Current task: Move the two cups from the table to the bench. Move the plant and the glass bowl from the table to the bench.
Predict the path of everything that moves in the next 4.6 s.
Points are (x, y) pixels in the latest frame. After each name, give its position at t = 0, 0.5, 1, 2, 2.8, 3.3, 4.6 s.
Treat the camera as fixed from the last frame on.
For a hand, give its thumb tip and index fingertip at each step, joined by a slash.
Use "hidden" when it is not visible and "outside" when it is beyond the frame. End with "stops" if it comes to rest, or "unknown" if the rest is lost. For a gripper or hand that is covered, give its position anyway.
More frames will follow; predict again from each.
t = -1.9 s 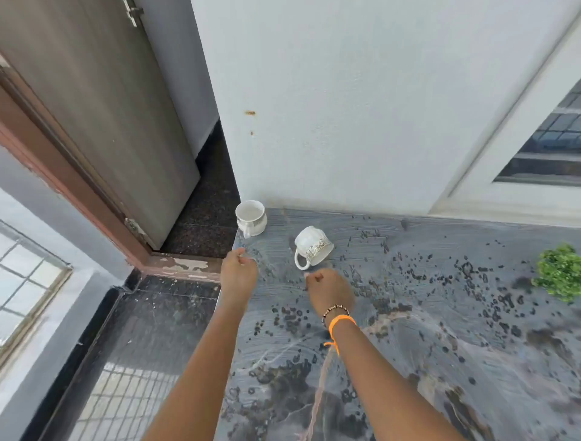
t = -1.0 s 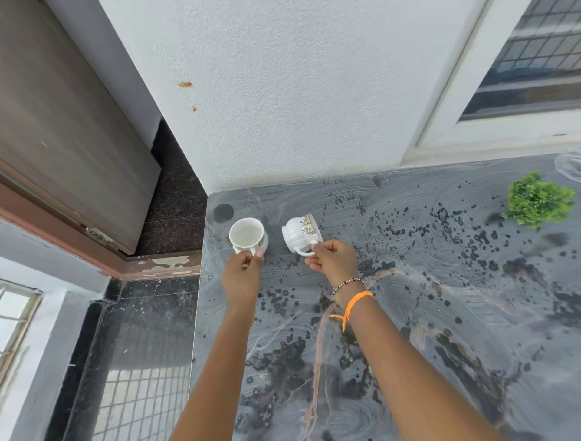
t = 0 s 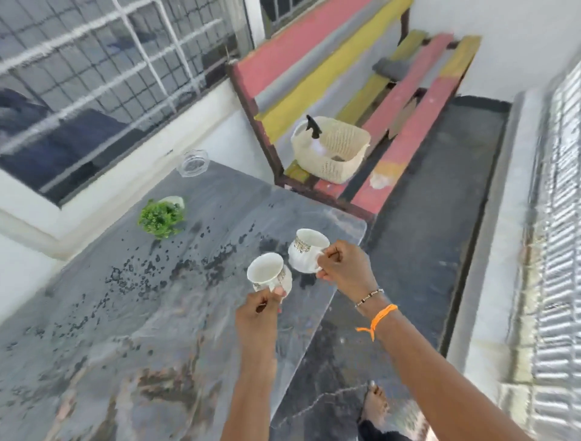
white cup with gold trim: (270, 275) (403, 200) (397, 169) (375, 180) (373, 185) stops
white cup with gold trim: (309, 251) (427, 193) (416, 160) (384, 171) (383, 175) stops
left hand: (280, 289)/(281, 306) (407, 213)/(407, 225) (401, 184)/(400, 187) (381, 192)/(382, 194) (383, 193)/(379, 197) (377, 186)/(376, 182) (203, 224)/(203, 221)
right hand: (319, 257)/(323, 261) (433, 205)/(441, 206) (422, 173)/(428, 169) (393, 179)/(397, 177) (393, 182)/(395, 182) (384, 168)/(384, 170) (198, 189)/(193, 193)

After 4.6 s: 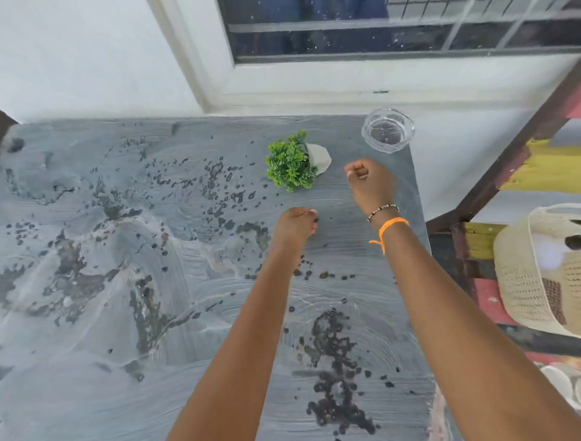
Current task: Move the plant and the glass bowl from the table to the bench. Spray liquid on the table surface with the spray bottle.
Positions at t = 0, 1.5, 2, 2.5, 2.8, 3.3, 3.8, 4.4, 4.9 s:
small green potted plant: (296, 162) (333, 155) (534, 263) outside outside outside stops
clear glass bowl: (388, 130) (386, 170) (558, 285) outside outside outside outside outside outside
left hand: (314, 215)/(316, 215) (348, 183)/(325, 166) (535, 298)/(511, 273) outside outside outside outside outside (576, 304)/(579, 296)
right hand: (353, 174)/(344, 171) (405, 175)/(412, 184) outside outside outside outside outside outside (567, 248)/(571, 243)

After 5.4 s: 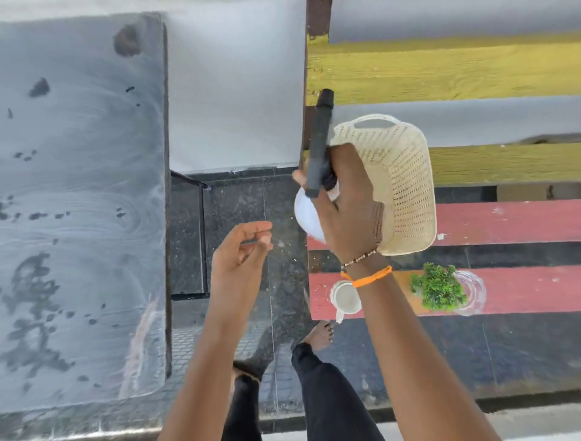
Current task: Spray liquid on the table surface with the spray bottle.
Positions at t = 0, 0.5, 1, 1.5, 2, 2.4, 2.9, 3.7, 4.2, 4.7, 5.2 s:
white spray bottle with black nozzle: (316, 202) outside outside outside outside outside outside outside outside outside outside
left hand: (268, 232)/(275, 224) outside outside outside outside outside outside outside outside outside outside
right hand: (300, 167)/(313, 169) outside outside outside outside outside outside outside outside outside outside

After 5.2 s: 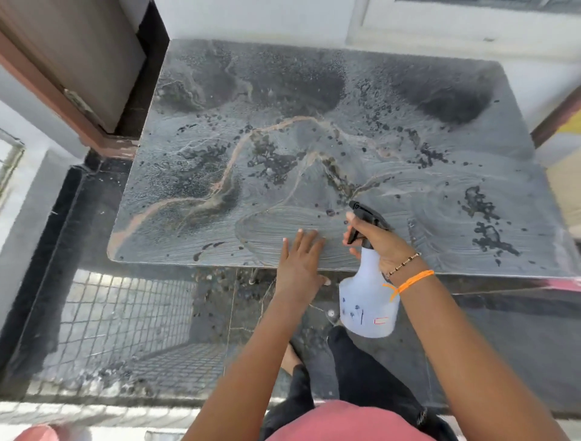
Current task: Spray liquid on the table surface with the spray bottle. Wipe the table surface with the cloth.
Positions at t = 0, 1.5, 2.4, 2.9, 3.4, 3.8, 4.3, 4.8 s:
white spray bottle with black nozzle: (369, 293) (578, 268) outside outside stops
red checkered cloth: hidden outside outside outside outside (574, 212) outside outside
left hand: (325, 273)/(322, 231) (518, 259)/(505, 220) outside outside outside outside outside outside
right hand: (345, 214)/(348, 232) (578, 198)/outside outside outside outside outside outside outside

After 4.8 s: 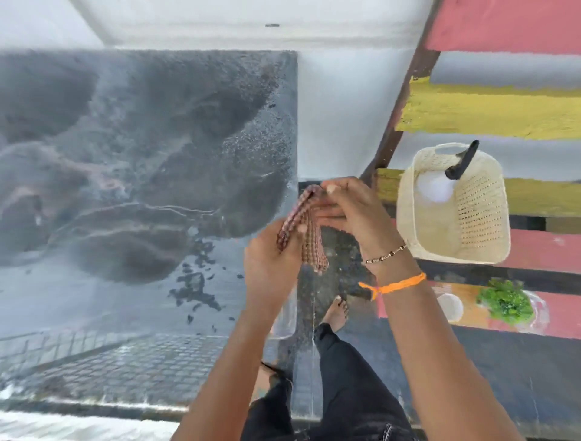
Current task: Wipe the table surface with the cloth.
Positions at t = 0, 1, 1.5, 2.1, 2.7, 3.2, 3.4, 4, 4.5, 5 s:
red checkered cloth: (306, 227) outside outside outside outside outside outside outside outside outside
left hand: (299, 226)/(301, 238) outside outside outside outside outside outside outside outside outside
right hand: (325, 190)/(320, 187) outside outside outside outside outside outside outside outside (3, 74)/(8, 52)

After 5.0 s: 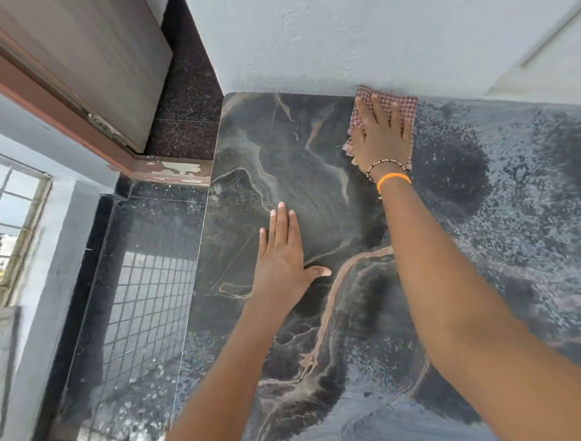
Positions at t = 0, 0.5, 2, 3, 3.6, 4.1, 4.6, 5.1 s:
red checkered cloth: (383, 125) (356, 149) (501, 287) outside (537, 230) (518, 243) outside (457, 147)
left hand: (329, 261)/(288, 203) (329, 265)/(288, 205) (353, 343)/(321, 265) (483, 352)/(451, 272) (494, 303)/(450, 239) (489, 294)/(448, 233) (478, 264)/(433, 204) (479, 261)/(432, 202)
right hand: (355, 128)/(361, 99) (327, 153)/(335, 122) (470, 284)/(483, 250) outside (508, 242)/(503, 207) (485, 254)/(489, 217) (580, 193)/outside (428, 150)/(428, 113)

